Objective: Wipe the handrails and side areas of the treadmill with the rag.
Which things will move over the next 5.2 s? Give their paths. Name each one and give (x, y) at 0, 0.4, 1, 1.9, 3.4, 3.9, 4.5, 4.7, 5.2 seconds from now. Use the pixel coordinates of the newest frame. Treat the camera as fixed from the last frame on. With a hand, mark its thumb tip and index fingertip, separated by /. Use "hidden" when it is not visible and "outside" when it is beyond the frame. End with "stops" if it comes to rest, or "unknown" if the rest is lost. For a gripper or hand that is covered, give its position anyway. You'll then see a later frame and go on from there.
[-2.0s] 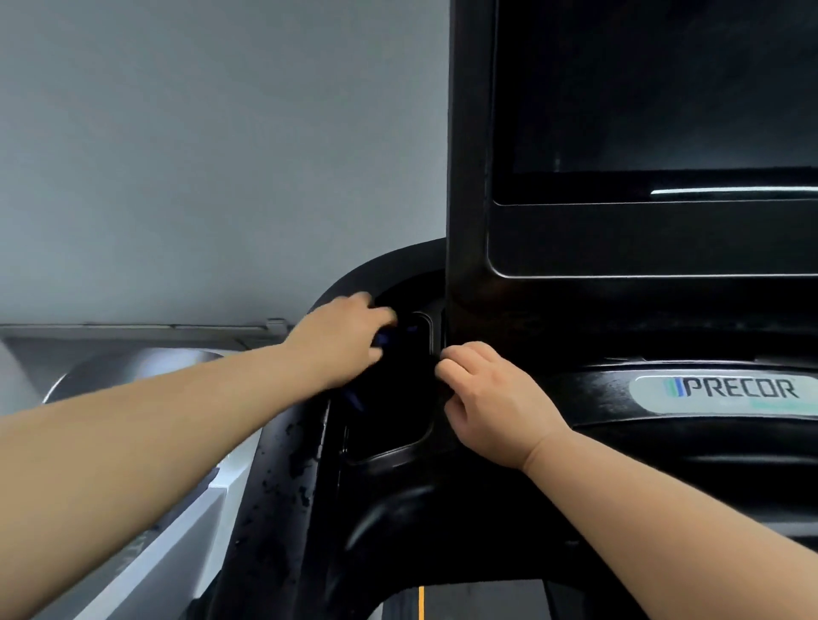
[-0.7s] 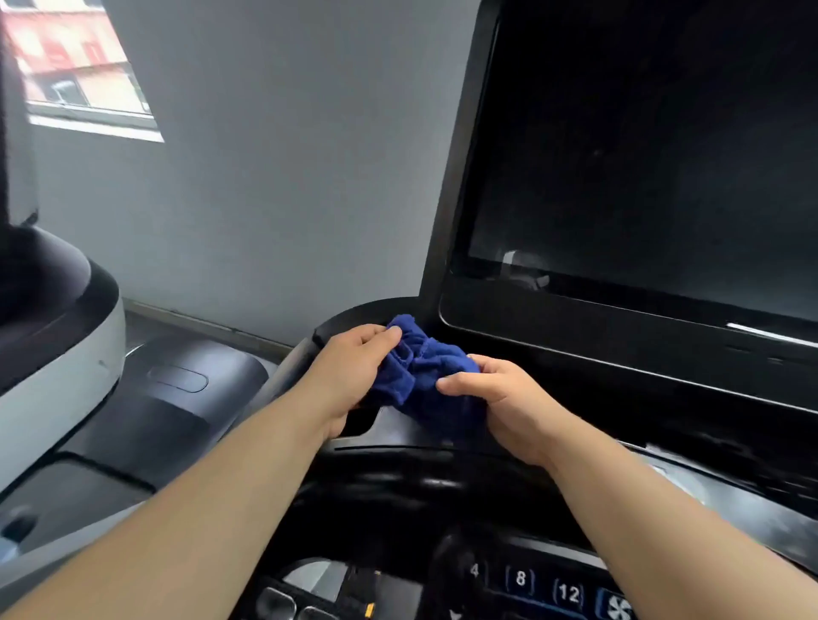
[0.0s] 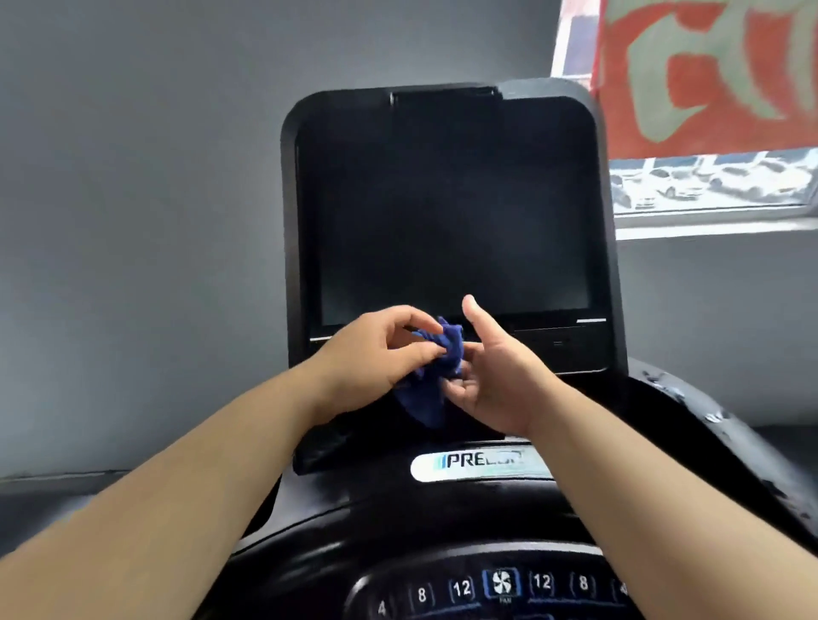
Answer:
blue rag: (432, 368) (560, 379) (669, 389) (607, 353) (618, 363) (623, 365) (726, 385) (735, 358) (695, 381)
left hand: (436, 349)/(445, 339) (554, 366)/(545, 342) (622, 368)/(614, 349) (617, 362)/(611, 344) (616, 362)/(610, 343) (618, 361)/(612, 342) (670, 361)/(666, 340) (727, 331)/(719, 343) (669, 321)/(706, 367)
right hand: (453, 308)/(423, 333) (573, 346)/(558, 333) (677, 415)/(654, 388) (607, 357)/(593, 347) (638, 401)/(599, 388) (633, 395)/(599, 382) (739, 379)/(731, 359) (753, 323)/(718, 324) (736, 371)/(689, 356)

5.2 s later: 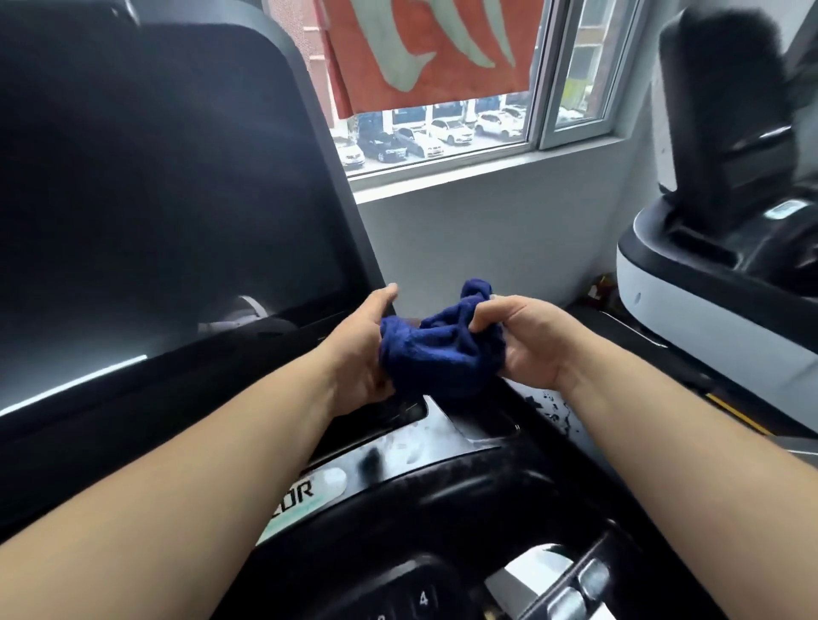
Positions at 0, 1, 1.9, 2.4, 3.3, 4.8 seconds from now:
blue rag: (441, 352) (401, 390) (415, 334) (477, 358) (516, 353) (519, 373)
left hand: (408, 292)/(443, 338) (368, 336)/(395, 334) (341, 263)/(338, 274) (471, 293)/(499, 295) (515, 359)/(523, 335) (522, 376)/(489, 358)
right hand: (472, 329)/(433, 325) (421, 358)/(427, 349) (466, 282)/(478, 305) (504, 274)/(467, 304) (549, 362)/(541, 349) (554, 371)/(543, 379)

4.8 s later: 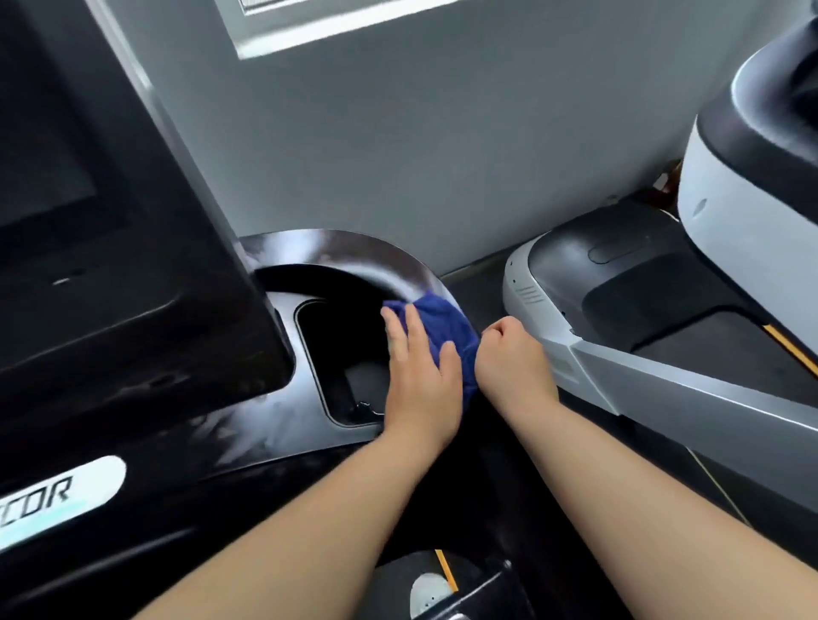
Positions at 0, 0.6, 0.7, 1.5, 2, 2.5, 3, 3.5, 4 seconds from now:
blue rag: (441, 332) (450, 351) (442, 373) (448, 373) (495, 390) (521, 407) (542, 452) (566, 503) (539, 524)
left hand: (441, 339)/(405, 304) (425, 340)/(403, 325) (413, 351)/(404, 326) (455, 405)/(454, 355) (558, 446)/(567, 449) (609, 501)/(603, 498) (619, 477)/(609, 490) (547, 504)/(572, 451) (548, 555)/(508, 480)
right hand: (499, 331)/(484, 340) (512, 337)/(482, 340) (511, 337)/(482, 340) (536, 367)/(510, 363) (637, 515)/(612, 529) (644, 519)/(630, 526) (652, 537)/(632, 532) (649, 530)/(628, 526) (653, 530)/(628, 530)

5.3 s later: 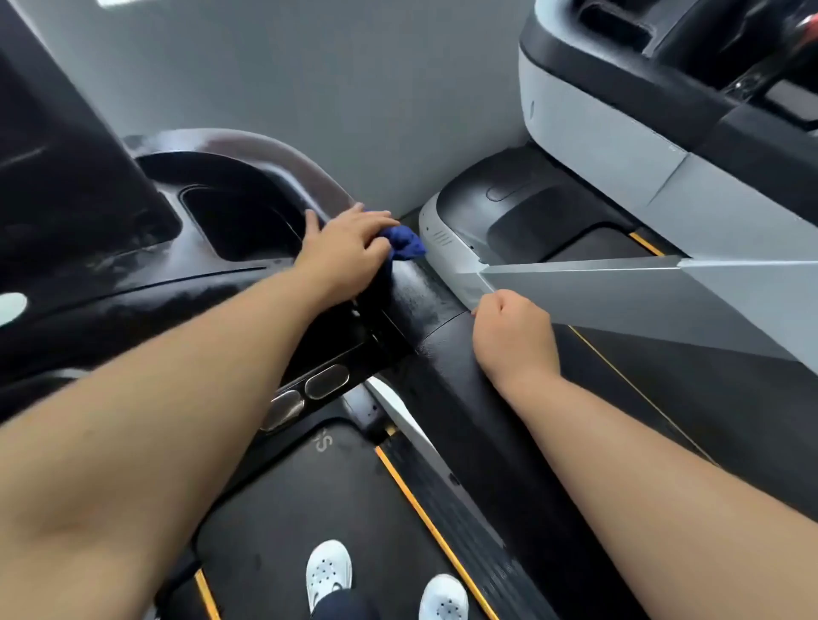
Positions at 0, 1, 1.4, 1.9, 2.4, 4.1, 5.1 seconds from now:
blue rag: (400, 243) (394, 251) (396, 345) (328, 355) (420, 404) (358, 395) (357, 381)
left hand: (384, 239)/(400, 224) (387, 267)/(386, 232) (389, 366)/(382, 309) (318, 370)/(308, 361) (389, 384)/(401, 380) (301, 512)/(332, 470) (370, 386)/(363, 387)
right hand: (497, 300)/(482, 321) (492, 297)/(478, 312) (490, 300)/(483, 325) (484, 302)/(481, 324) (444, 316)/(436, 297) (383, 407)/(381, 399) (411, 424)/(402, 406)

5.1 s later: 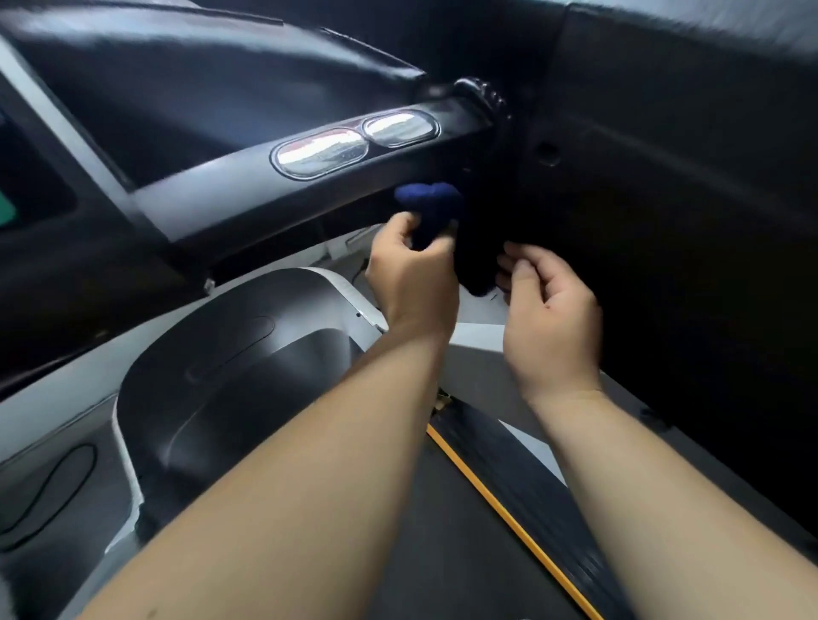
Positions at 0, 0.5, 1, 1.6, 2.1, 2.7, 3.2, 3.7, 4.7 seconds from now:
blue rag: (429, 211) (330, 263) (363, 236) (271, 274) (330, 361) hidden hidden outside hidden
left hand: (449, 221)/(440, 218) (311, 245)/(301, 251) (237, 269)/(260, 280) (209, 299)/(218, 281) (321, 384)/(319, 365) unknown
right hand: (524, 261)/(504, 240) (398, 257)/(386, 255) (368, 234)/(384, 238) (284, 271)/(295, 240) (357, 357)/(322, 327) unknown

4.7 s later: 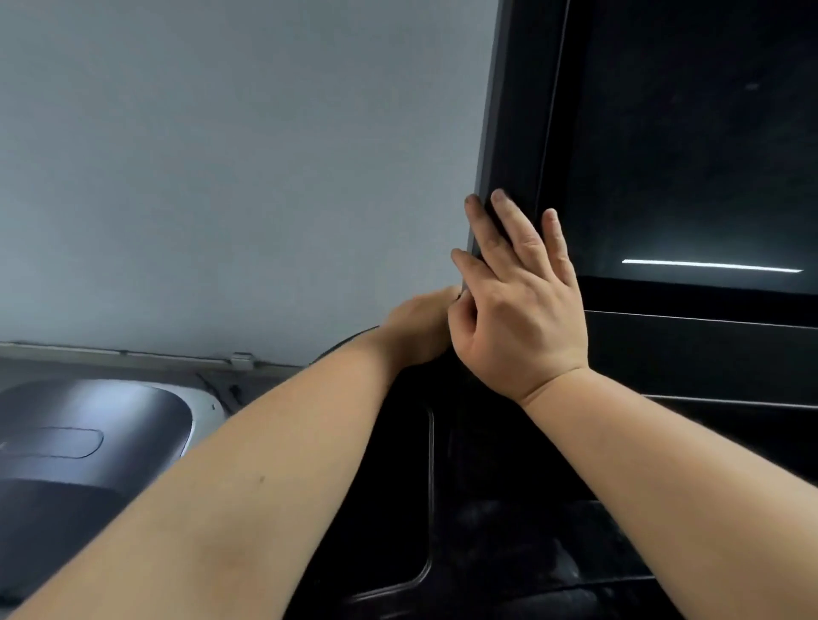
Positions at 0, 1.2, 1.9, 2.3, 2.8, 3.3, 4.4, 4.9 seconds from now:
blue rag: hidden (428, 323) (382, 328) (265, 452) (287, 432) (256, 499) (270, 399) (287, 434)
left hand: (463, 304)/(468, 292) (433, 374)/(450, 316) (396, 345)/(386, 329) (286, 450)/(241, 449) (318, 480)/(281, 409) outside/(177, 570) outside/(184, 617) outside/(183, 611)
right hand: (463, 282)/(464, 254) (466, 281)/(462, 274) (463, 289)/(466, 285) (460, 291)/(468, 295) (454, 327)/(463, 333) (283, 493)/(266, 461) (274, 375)/(292, 386) (276, 468)/(293, 420)

